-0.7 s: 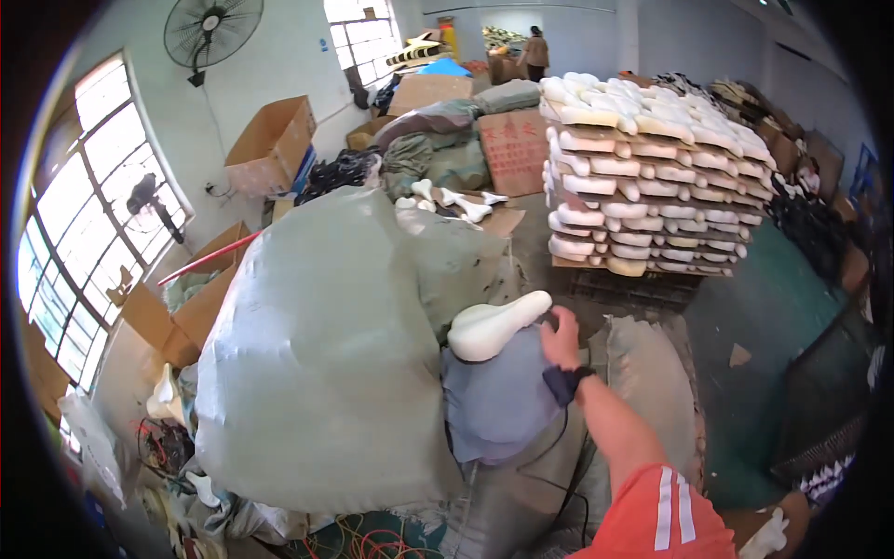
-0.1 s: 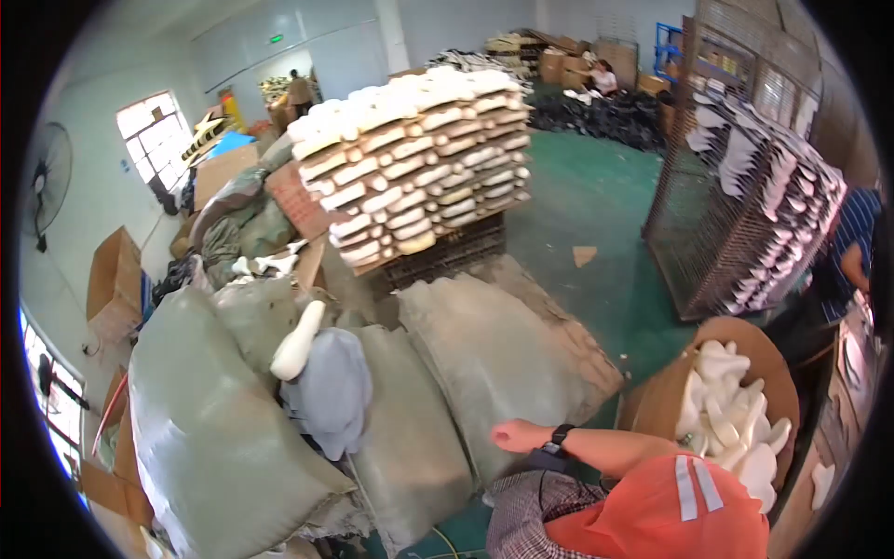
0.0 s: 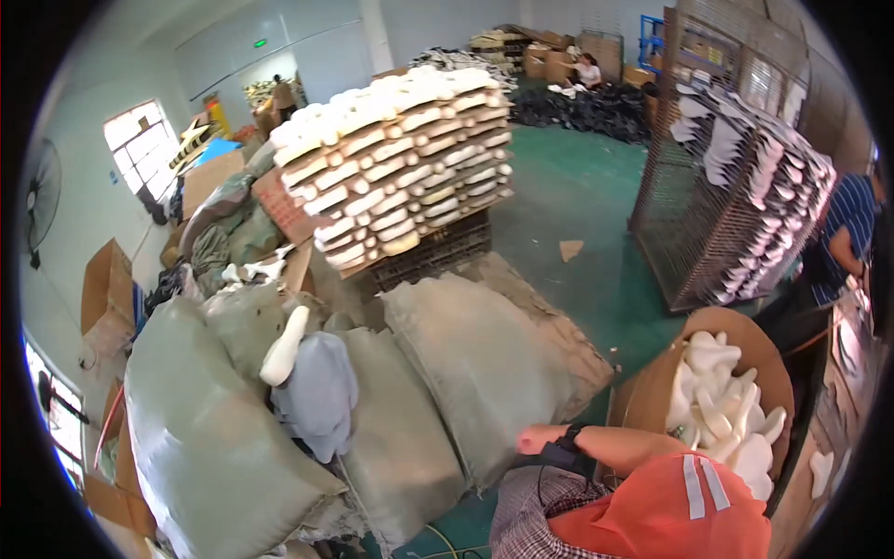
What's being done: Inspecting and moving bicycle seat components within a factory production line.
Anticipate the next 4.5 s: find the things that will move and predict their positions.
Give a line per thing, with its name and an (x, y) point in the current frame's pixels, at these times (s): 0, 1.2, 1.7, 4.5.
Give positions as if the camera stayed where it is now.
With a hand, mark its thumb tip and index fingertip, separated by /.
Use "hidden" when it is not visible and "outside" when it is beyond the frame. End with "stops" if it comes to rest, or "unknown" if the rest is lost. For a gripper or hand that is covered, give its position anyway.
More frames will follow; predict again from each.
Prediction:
left hand: outside (511, 331)/(508, 332) (525, 210)/(523, 216) (706, 125)/(706, 127)
right hand: (521, 452)/(521, 450) (648, 304)/(645, 307) (639, 228)/(637, 232) (745, 168)/(742, 166)

